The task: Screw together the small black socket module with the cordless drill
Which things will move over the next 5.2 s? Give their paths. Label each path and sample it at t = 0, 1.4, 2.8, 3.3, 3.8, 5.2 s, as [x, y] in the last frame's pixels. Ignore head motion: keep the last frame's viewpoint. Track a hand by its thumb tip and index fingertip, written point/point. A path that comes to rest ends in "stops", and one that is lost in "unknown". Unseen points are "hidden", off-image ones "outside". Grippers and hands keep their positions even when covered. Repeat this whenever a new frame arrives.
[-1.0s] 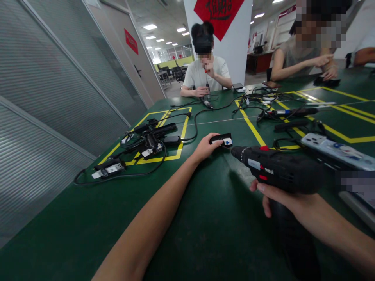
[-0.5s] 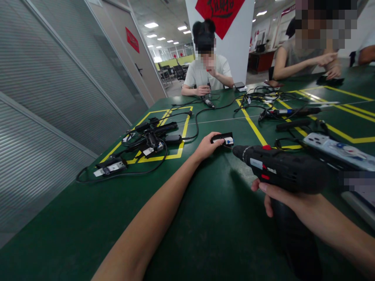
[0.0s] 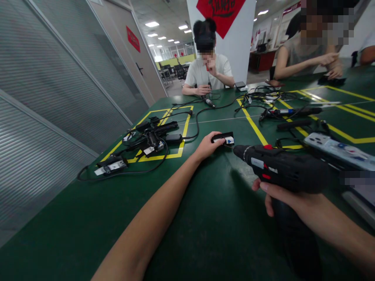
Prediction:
right hand: [258, 183]/[253, 181] [259, 183]/[273, 210] stops

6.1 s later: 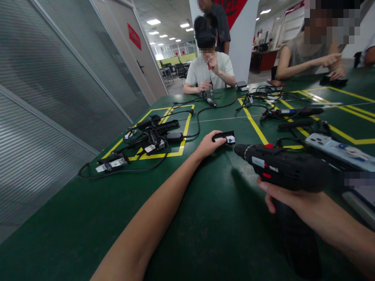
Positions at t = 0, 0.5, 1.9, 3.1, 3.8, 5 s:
black cordless drill: [287, 179] [287, 179] [280, 185] [282, 180] [283, 181] hidden
right hand: [260, 185]/[273, 207] [260, 180]/[259, 187] [252, 186]/[261, 207] [258, 181]/[271, 209] [257, 182]/[267, 208] unknown

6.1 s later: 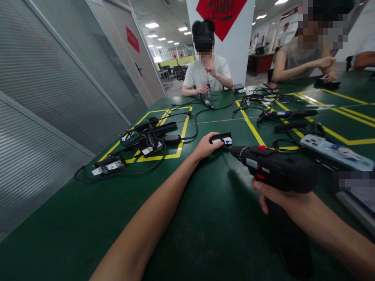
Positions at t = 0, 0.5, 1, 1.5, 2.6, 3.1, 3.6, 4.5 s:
black cordless drill: [279, 180] [280, 181] [276, 182] [249, 195] [259, 210] stops
small black plastic piece: hidden hidden hidden hidden hidden [130, 184] [105, 200] [106, 200]
left hand: [223, 143]/[221, 135] [223, 144]/[221, 135] [223, 146]/[221, 136] [223, 146]/[223, 136] [214, 149]/[213, 139] [133, 182]/[137, 176] [110, 198]/[109, 200] [221, 151]/[223, 141]
right hand: [254, 183]/[265, 207] [256, 180]/[255, 194] [256, 183]/[259, 165] [244, 208]/[250, 168] [227, 150]/[228, 144] unknown

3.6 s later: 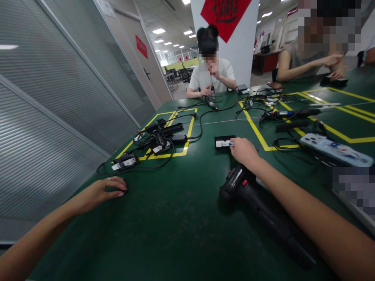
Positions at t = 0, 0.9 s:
left hand: [127, 189]/[126, 191] [224, 150]/[225, 140]

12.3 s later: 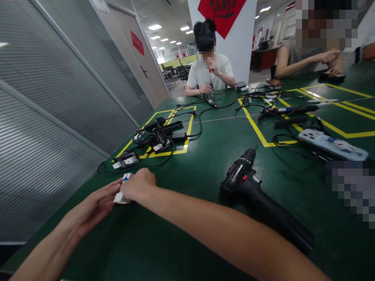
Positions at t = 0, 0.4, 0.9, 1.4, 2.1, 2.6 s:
black cordless drill: [258, 197] [258, 197] [258, 197] [258, 197] [257, 181] [296, 165]
small black socket module with white label: [126, 190] [210, 153] [227, 143] [228, 140] stops
left hand: [123, 187]/[126, 181] [208, 153]/[212, 146] [228, 146]/[232, 136] [230, 144]/[229, 134] stops

